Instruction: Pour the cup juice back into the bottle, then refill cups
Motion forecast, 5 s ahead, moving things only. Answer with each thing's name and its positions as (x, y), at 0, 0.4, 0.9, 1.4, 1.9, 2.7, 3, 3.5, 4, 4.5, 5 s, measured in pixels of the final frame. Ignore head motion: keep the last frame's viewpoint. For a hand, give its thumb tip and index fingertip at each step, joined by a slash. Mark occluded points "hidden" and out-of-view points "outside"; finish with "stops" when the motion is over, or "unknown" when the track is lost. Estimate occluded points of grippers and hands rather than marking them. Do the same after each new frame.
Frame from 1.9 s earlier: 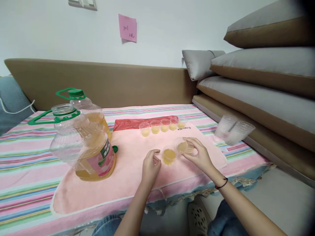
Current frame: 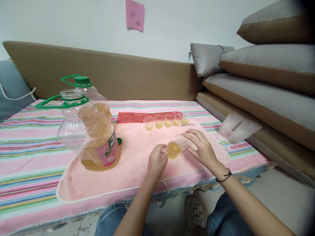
clear plastic cup: (183, 142) (178, 143) (188, 140) (192, 144) (233, 127) (239, 129) (243, 127) hidden hidden hidden hidden
clear plastic cup: (173, 150) (173, 150) (173, 150) (173, 150) (173, 150) (173, 150) (173, 150) (173, 150) (173, 150) (171, 149) (141, 125)
left hand: (164, 156)/(167, 148) (163, 156)/(167, 147) (163, 157)/(167, 147) (162, 156)/(166, 147) (163, 152)/(162, 146) (163, 150)/(159, 145) (161, 151)/(159, 145) (160, 150)/(160, 147) (137, 155)/(145, 160) (121, 163)/(124, 154) (106, 155)/(55, 157)
right hand: (189, 145)/(181, 135) (182, 143)/(172, 142) (190, 144)/(187, 132) (191, 149)/(193, 137) (229, 126)/(237, 125) (233, 129)/(241, 129) (230, 133)/(235, 128) (180, 158)/(184, 143) (168, 154)/(175, 143) (165, 152)/(172, 140) (132, 127)/(139, 111)

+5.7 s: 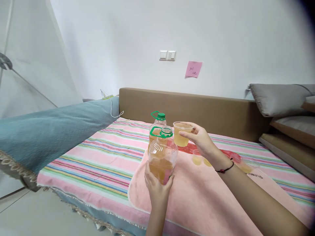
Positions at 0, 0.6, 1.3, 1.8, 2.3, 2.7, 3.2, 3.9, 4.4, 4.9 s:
clear plastic cup: (182, 134) (180, 133) (180, 132) (181, 131) (181, 130) (182, 129) (183, 128) stops

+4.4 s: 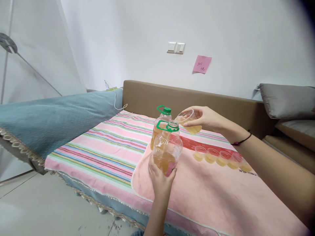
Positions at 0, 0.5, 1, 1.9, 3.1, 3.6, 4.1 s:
clear plastic cup: (190, 121) (190, 120) (190, 119) (188, 117) (185, 114) (175, 115) (184, 118)
right hand: (183, 125)/(181, 116) (183, 125)/(181, 115) (182, 125)/(180, 116) (182, 124)/(178, 115) (181, 124)/(174, 116) (176, 125)/(166, 120) (186, 120)/(177, 126)

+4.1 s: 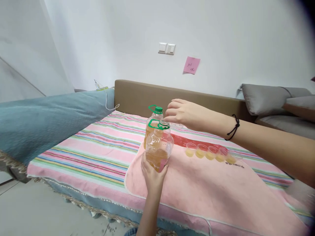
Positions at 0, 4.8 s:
clear plastic cup: (231, 157) (235, 144)
right hand: (175, 118)/(167, 125) (235, 146)/(226, 144)

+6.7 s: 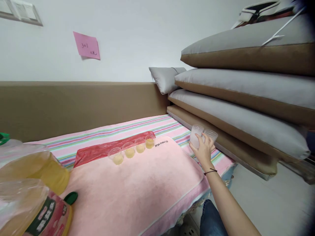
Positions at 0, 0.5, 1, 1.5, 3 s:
right hand: (191, 142)/(194, 135) (149, 147)/(151, 139) (149, 145)/(152, 137) (145, 144)/(147, 136) (145, 142)/(140, 136)

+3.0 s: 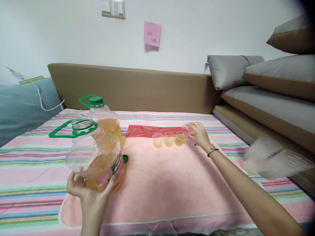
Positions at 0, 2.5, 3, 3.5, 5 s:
clear plastic cup: (188, 131) (272, 148) (268, 148) hidden hidden
right hand: (188, 133)/(184, 125) (271, 151)/(270, 144) (274, 151)/(262, 142) (182, 147)/(186, 140) (169, 143)/(174, 140)

